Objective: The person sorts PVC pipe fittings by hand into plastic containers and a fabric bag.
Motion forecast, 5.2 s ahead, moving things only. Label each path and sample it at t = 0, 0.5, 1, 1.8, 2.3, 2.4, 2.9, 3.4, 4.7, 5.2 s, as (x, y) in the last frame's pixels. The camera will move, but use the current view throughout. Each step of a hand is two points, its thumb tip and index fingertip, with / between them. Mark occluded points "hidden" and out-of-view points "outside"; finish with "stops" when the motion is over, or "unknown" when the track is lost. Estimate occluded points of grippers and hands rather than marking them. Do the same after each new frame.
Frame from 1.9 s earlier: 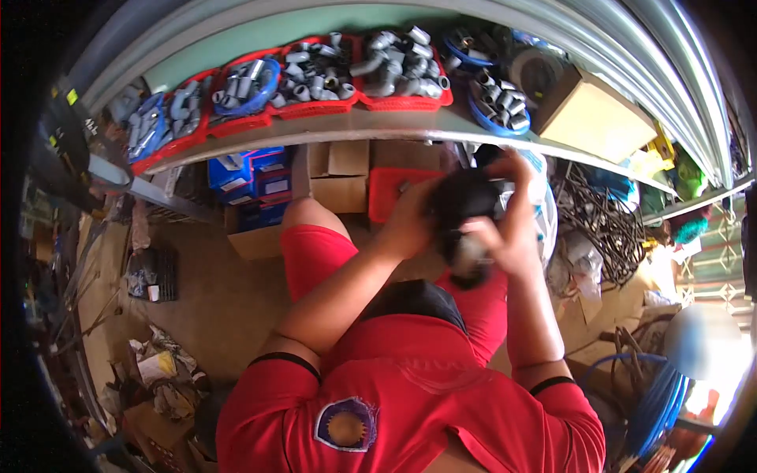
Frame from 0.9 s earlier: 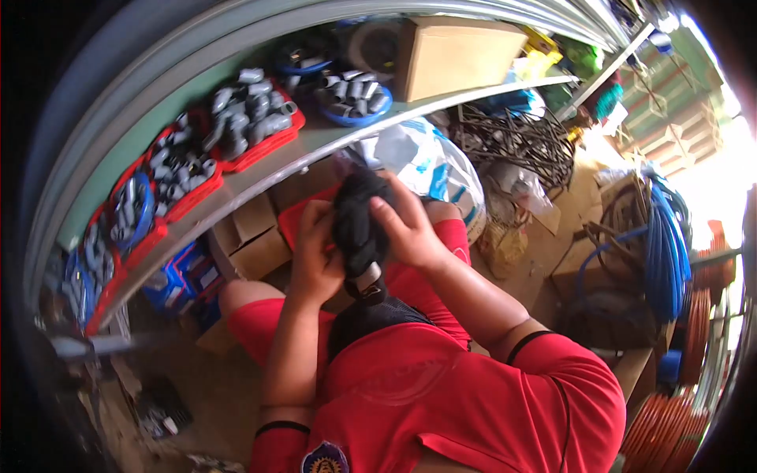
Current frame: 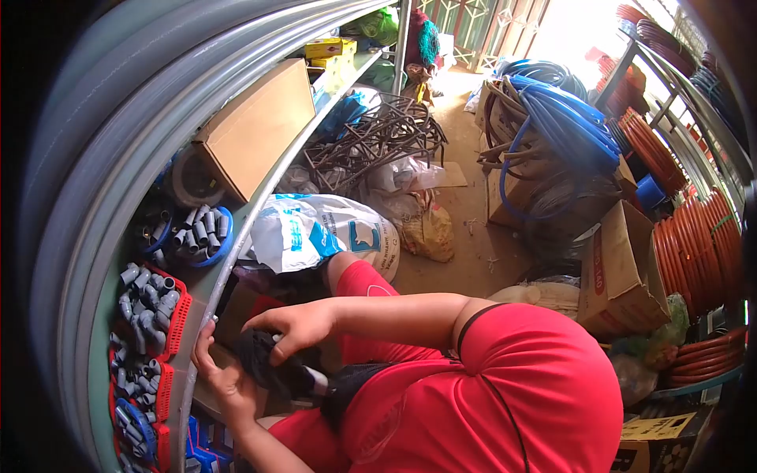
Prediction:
black cloth with white trim: (279, 367) (264, 346) (292, 356) (274, 328) (294, 260) (296, 275) (291, 270) (288, 275) (293, 287) (228, 319)
small gray PVC fitting: hidden hidden hidden (257, 328) (231, 351) (249, 351) (272, 336) hidden hidden hidden
left hand: (250, 357)/(248, 347) (254, 346)/(215, 309) (262, 355)/(260, 338) (264, 329)/(259, 329) (230, 354)/(226, 354) (244, 348)/(240, 350) (265, 336)/(269, 339) (264, 326)/(266, 325) (115, 411)/(113, 418) (240, 339)/(222, 330)
right hand: (275, 369)/(243, 348) (246, 328)/(245, 316) (268, 354)/(250, 341) (256, 281)/(246, 297) (320, 219)/(299, 228) (310, 234)/(293, 245) (295, 237)/(286, 247) (292, 240)/(281, 254) (296, 260)/(286, 264) (221, 339)/(207, 292)

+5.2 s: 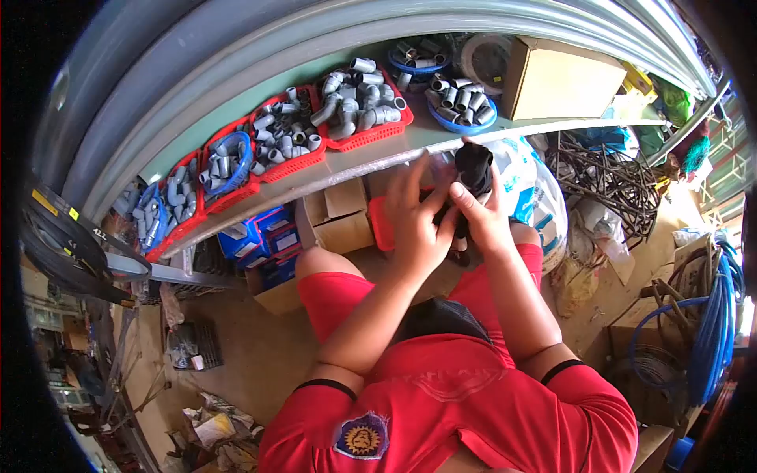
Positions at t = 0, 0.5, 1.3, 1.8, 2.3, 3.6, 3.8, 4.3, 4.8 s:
black cloth with white trim: (470, 183) (493, 240) (451, 219) (465, 261) (518, 225) (467, 262) (483, 267) (496, 260) (483, 275)
small gray PVC fitting: hidden hidden hidden hidden (477, 258) (482, 236) (497, 237) (506, 233) (480, 230)
left hand: (451, 205)/(447, 183) (482, 241)/(494, 221) (447, 224)/(448, 208) (454, 257)/(448, 256) (466, 266)/(480, 255) (470, 248)/(473, 240) (483, 251)/(490, 239) (492, 249)/(505, 235) (476, 264)/(477, 254)
right hand: (452, 190)/(469, 147) (533, 174)/(497, 181) (458, 244)/(475, 181) (460, 267)/(464, 225) (528, 190)/(509, 179) (476, 254)/(471, 223) (507, 215)/(486, 221) (532, 204)/(505, 208) (487, 243)/(474, 232)

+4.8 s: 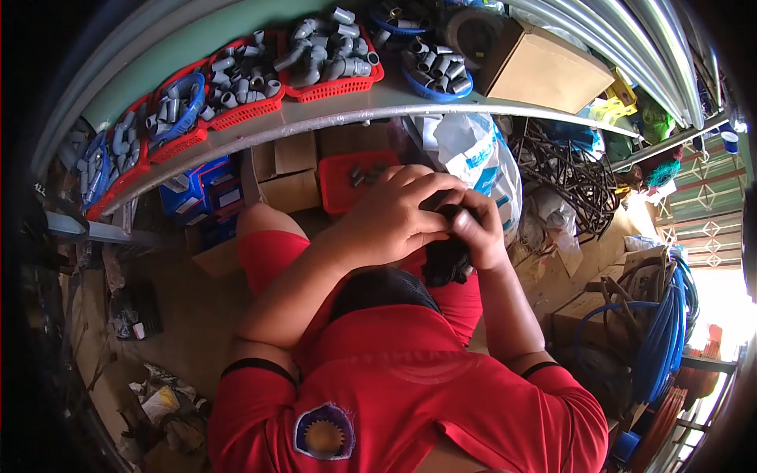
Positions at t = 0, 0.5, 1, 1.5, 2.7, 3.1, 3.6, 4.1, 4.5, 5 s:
black cloth with white trim: (447, 248) (437, 211) (440, 211) (439, 205) (438, 196) (445, 169) (438, 199) (487, 195) (444, 212) (486, 168)
small gray PVC fitting: (447, 198) (422, 194) (358, 180) hidden hidden hidden hidden hidden hidden hidden
small gray PVC fitting: hidden hidden hidden hidden (174, 104) (223, 66) hidden hidden hidden hidden
left hand: (441, 235)/(443, 224) (417, 206)/(413, 198) (351, 175)/(348, 182) (349, 184)/(340, 182) (176, 104)/(169, 96) (220, 72)/(217, 71) (430, 199)/(431, 194) (415, 184)/(426, 198) (413, 191)/(435, 188) (397, 180)/(425, 175)
right hand: (456, 213)/(440, 199) (470, 172)/(446, 170) (471, 180)/(449, 173) (478, 181)/(448, 174) (477, 183)/(454, 173) (507, 164)/(466, 138) (445, 181)/(443, 178) (526, 148)/(501, 148) (433, 186)/(441, 171) (498, 162)/(500, 129)

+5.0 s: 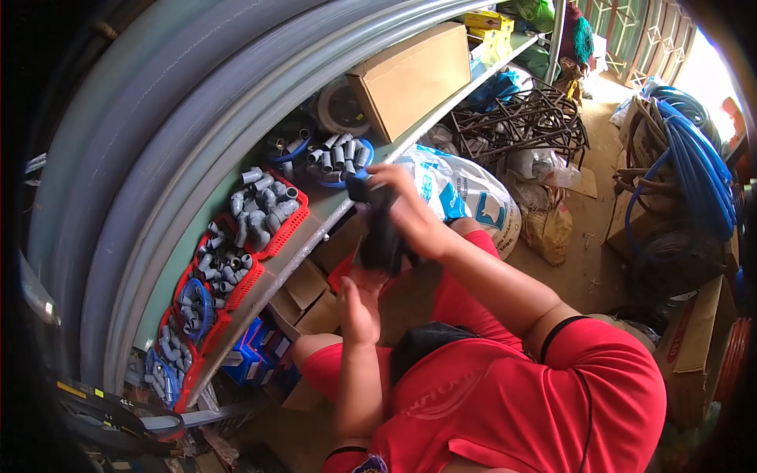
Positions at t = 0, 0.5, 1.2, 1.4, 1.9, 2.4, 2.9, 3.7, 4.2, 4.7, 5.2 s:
black cloth with white trim: (380, 231) (384, 251) (404, 247) (412, 245) (393, 239) (413, 246) (394, 248) (385, 253) (433, 213) (424, 243) (413, 245)
small gray PVC fitting: hidden (402, 224) hidden hidden hidden hidden hidden hidden (387, 266) (364, 279) hidden
left hand: (343, 279)/(367, 256) (428, 283)/(400, 251) (403, 264)/(395, 241) (406, 266)/(400, 250) (384, 258)/(378, 247) (401, 252)/(399, 248) (401, 256)/(396, 235) (395, 258)/(388, 238) (384, 271)/(375, 268) (361, 284)/(359, 281) (346, 267)/(349, 264)
right hand: (381, 221)/(369, 195) (388, 215)/(385, 214) (407, 204)/(398, 224) (429, 197)/(413, 219) (386, 246)/(393, 212) (431, 191)/(412, 204) (396, 243)/(395, 222) (387, 246)/(391, 228) (442, 184)/(413, 187) (427, 213)/(415, 222) (419, 218)/(408, 223)

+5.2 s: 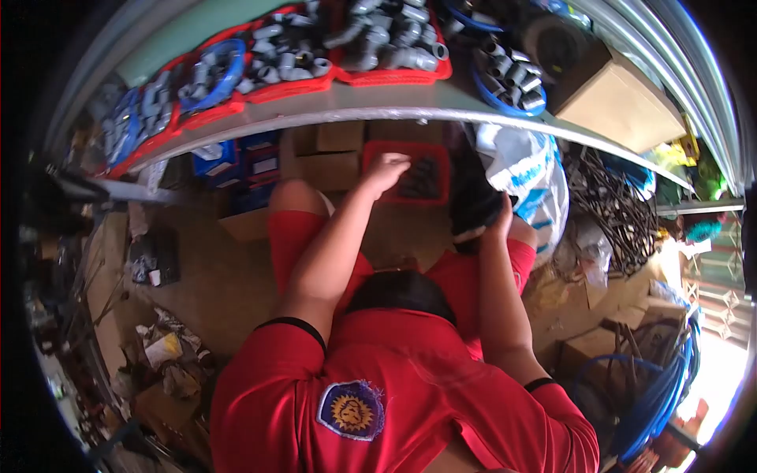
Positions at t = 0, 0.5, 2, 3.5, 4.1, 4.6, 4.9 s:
black cloth with white trim: (475, 203) (474, 206) (529, 246) (467, 243) (486, 245) (520, 231) (512, 246)
small gray PVC fitting: hidden (200, 67) (499, 249) hidden hidden hidden hidden
left hand: (407, 162)/(409, 160) (205, 63)/(196, 59) (486, 261)/(490, 250) (453, 256)/(465, 237) (470, 248)/(491, 234) (502, 263)/(506, 251) (495, 258)/(513, 240)
right hand: (504, 192)/(490, 183) (506, 194)/(491, 184) (531, 227)/(525, 228) (480, 228)/(469, 208) (492, 247)/(487, 224) (570, 229)/(543, 200) (516, 238)/(513, 230)

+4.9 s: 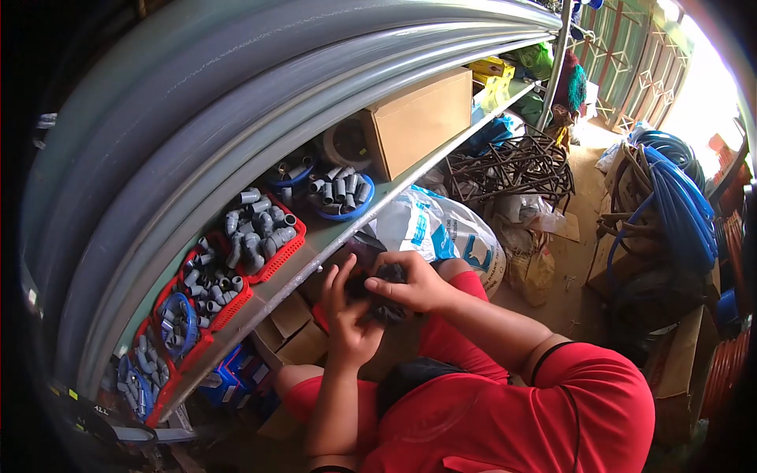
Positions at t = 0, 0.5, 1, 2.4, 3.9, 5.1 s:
black cloth with white trim: (381, 291) (397, 303) (396, 286) (400, 285) (398, 299) (392, 307)
small gray PVC fitting: hidden (379, 296) (386, 293) (368, 303) (346, 297) (370, 283)
left hand: (380, 306)/(380, 288) (375, 308)/(375, 298) (390, 311)/(390, 297) (359, 307)/(347, 301) (351, 298)/(337, 286) (372, 289)/(359, 271)
right hand: (370, 286)/(376, 283) (385, 295)/(369, 282) (400, 273)/(396, 266) (420, 250)/(393, 259) (394, 272)/(388, 280) (380, 279)/(369, 289)

